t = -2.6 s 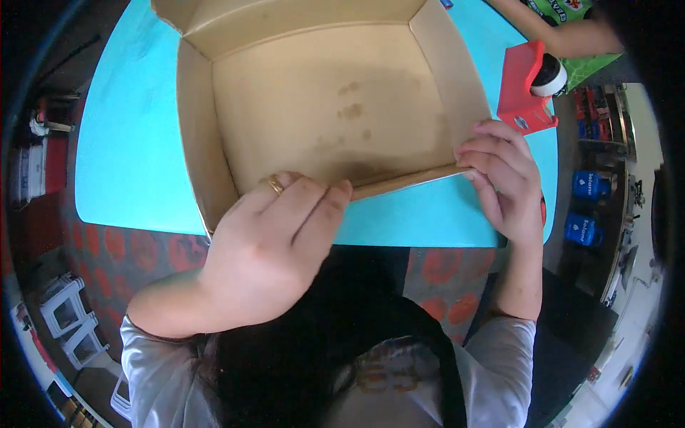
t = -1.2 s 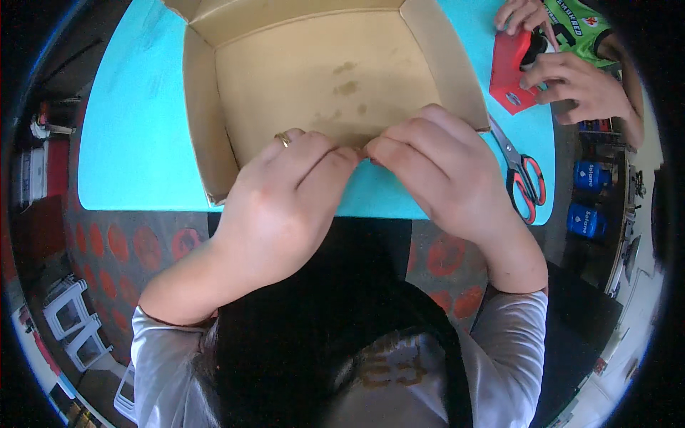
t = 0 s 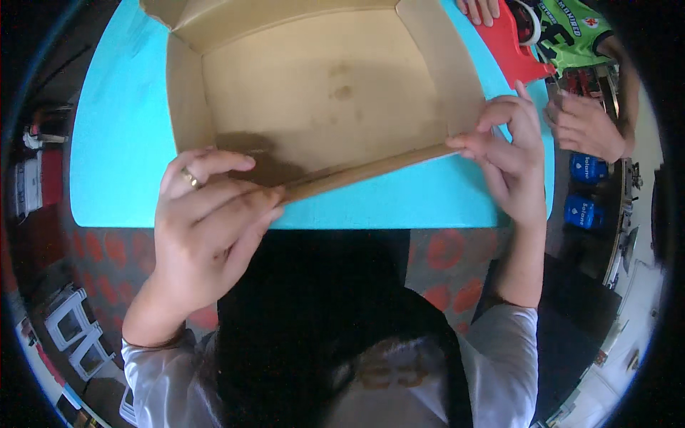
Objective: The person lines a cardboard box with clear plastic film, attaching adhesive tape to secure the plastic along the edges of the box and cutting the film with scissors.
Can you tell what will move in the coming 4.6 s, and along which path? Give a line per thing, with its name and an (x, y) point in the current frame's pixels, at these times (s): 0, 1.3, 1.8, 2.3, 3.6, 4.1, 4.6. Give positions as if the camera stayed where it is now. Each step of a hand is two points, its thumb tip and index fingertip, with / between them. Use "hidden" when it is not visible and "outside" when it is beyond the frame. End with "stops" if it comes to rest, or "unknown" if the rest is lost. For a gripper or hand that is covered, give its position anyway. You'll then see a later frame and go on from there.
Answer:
open cardboard box: (319, 91) (289, 124) (289, 107) (289, 101) (300, 104) (306, 105) (309, 104)
clear plastic film: (366, 174) (346, 228) (348, 204) (328, 200) (402, 180) (408, 187) (408, 189)
left hand: (268, 209)/(268, 194) (232, 271)/(207, 277) (221, 276)/(229, 244) (229, 257)/(229, 229) (346, 232)/(361, 187) (350, 215)/(363, 185) (366, 208)/(371, 187)
right hand: (469, 151)/(462, 141) (469, 185)/(462, 169) (465, 158)/(466, 138) (417, 219)/(404, 178) (443, 183)/(439, 162) (459, 185)/(467, 157) (466, 186)/(474, 160)

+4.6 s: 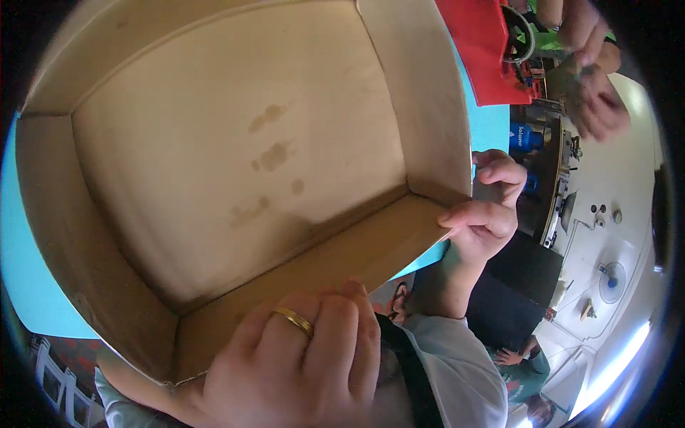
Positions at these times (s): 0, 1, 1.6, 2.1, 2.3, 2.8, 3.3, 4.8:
open cardboard box: (241, 155) (223, 155) (211, 150) (212, 151) (202, 153) (198, 150) (186, 146) (191, 129)
clear plastic film: (375, 267) (374, 268) (371, 273) (375, 281) (366, 279) (350, 289) (339, 290) (315, 248)
left hand: (336, 303)/(344, 292) (311, 304)/(317, 286) (319, 305)/(320, 306) (329, 323)/(323, 347) (324, 318)/(322, 349) (303, 323)/(306, 364) (334, 321)/(320, 322) (253, 315)/(257, 308)

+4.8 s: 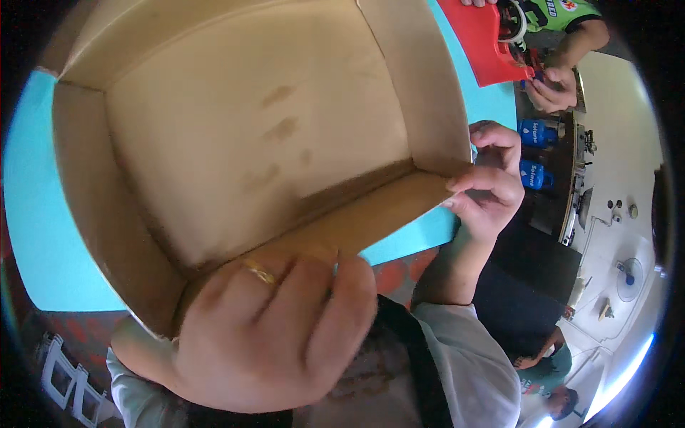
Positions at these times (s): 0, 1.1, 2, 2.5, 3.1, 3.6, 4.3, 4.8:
open cardboard box: (257, 131) (211, 170) (198, 167) (186, 179) (214, 164) (257, 135) (262, 138) (256, 142)
clear plastic film: (369, 233) (310, 265) (255, 291) (234, 302) (239, 291) (330, 263) (354, 269) (335, 258)
left hand: (317, 293)/(325, 283) (203, 298)/(197, 305) (212, 299)/(207, 306) (220, 308)/(199, 295) (212, 319)/(204, 317) (207, 312)/(208, 317) (224, 318)/(225, 314) (207, 297)/(200, 297)
right hand: (434, 209)/(452, 185) (401, 246)/(422, 215) (318, 272)/(314, 277) (286, 305)/(268, 307) (258, 331)/(235, 321) (422, 249)/(444, 230) (452, 207)/(461, 190) (439, 213)/(452, 186)

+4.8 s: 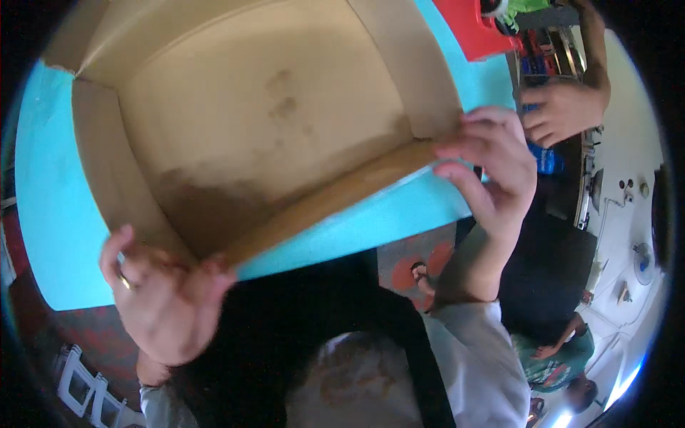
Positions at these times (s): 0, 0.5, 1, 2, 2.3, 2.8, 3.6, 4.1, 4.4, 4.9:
open cardboard box: (262, 112) (215, 136) (212, 111) (205, 101) (199, 110) (205, 113) (252, 65) (247, 80) (245, 85) (243, 86)
clear plastic film: (337, 214) (249, 177) (265, 159) (247, 163) (240, 169) (247, 164) (325, 182) (329, 199) (322, 211) (316, 211)
left hand: (218, 262)/(210, 258) (138, 210)/(124, 206) (143, 193)/(133, 189) (154, 189)/(141, 160) (149, 195)/(138, 180) (145, 192)/(138, 182) (197, 236)/(199, 226) (181, 270)/(201, 242) (182, 279)/(187, 258) (182, 262)/(179, 252)
right hand: (437, 173)/(445, 144) (393, 133)/(394, 115) (401, 130)/(406, 105) (370, 124)/(383, 105) (369, 127)/(362, 113) (370, 125)/(383, 110) (425, 151)/(434, 134) (424, 155)/(440, 145) (428, 154)/(445, 147) (424, 164)/(442, 152)

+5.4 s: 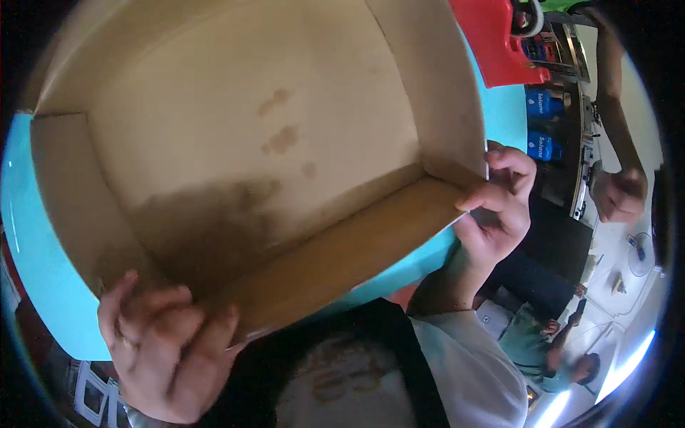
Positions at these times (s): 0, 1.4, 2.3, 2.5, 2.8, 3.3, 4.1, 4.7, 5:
open cardboard box: (255, 134) (286, 114) (263, 127) (273, 120) (276, 116) (265, 113) (248, 126) (234, 148) (241, 151)
clear plastic film: (353, 280) (397, 243) (413, 253) (423, 244) (419, 250) (385, 247) (335, 258) (326, 265) (327, 277)
left hand: (240, 350)/(221, 312) (322, 300)/(341, 231) (326, 291)/(380, 241) (336, 288)/(384, 237) (338, 287)/(393, 228) (295, 309)/(335, 241) (242, 321)/(240, 315) (232, 313)/(222, 327) (233, 327)/(218, 332)
right hand: (438, 211)/(456, 198) (441, 209)/(456, 191) (454, 233)/(468, 202) (461, 253)/(479, 211) (434, 237)/(436, 208) (422, 222)/(428, 204) (414, 221)/(428, 197) (416, 205)/(434, 180) (424, 197)/(436, 187)

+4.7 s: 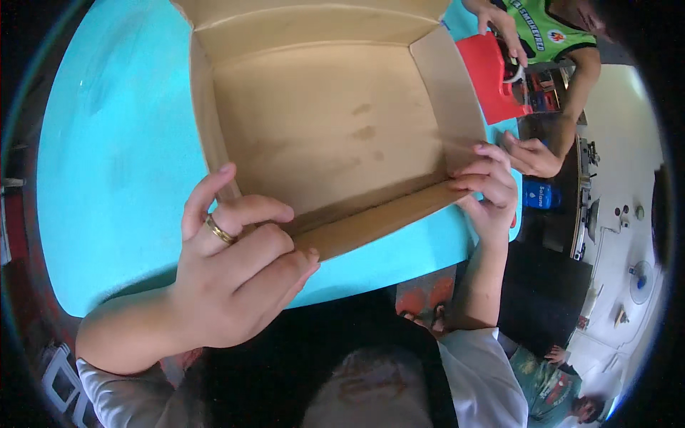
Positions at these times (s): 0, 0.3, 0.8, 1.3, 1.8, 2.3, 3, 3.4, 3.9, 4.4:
open cardboard box: (326, 128) (325, 136) (326, 144) (324, 132) (323, 140) (323, 130) (334, 100) (357, 119) (337, 133) (328, 139)
clear plastic film: (383, 229) (382, 242) (387, 248) (373, 231) (367, 246) (365, 241) (387, 230) (398, 235) (389, 242) (392, 246)
left hand: (297, 263)/(290, 268) (293, 278)/(281, 277) (291, 289)/(289, 282) (294, 268)/(282, 268) (320, 276)/(318, 264) (315, 261)/(308, 262) (321, 259)/(318, 261) (335, 264)/(334, 268) (322, 271)/(312, 274) (325, 280)/(328, 272)
right hand: (443, 199)/(455, 181) (448, 197)/(457, 187) (450, 202)/(460, 186) (429, 228)/(438, 198) (378, 258)/(381, 237) (394, 246)/(395, 226) (432, 214)/(443, 210) (437, 218)/(445, 214) (433, 220)/(447, 215) (458, 240)/(457, 252)

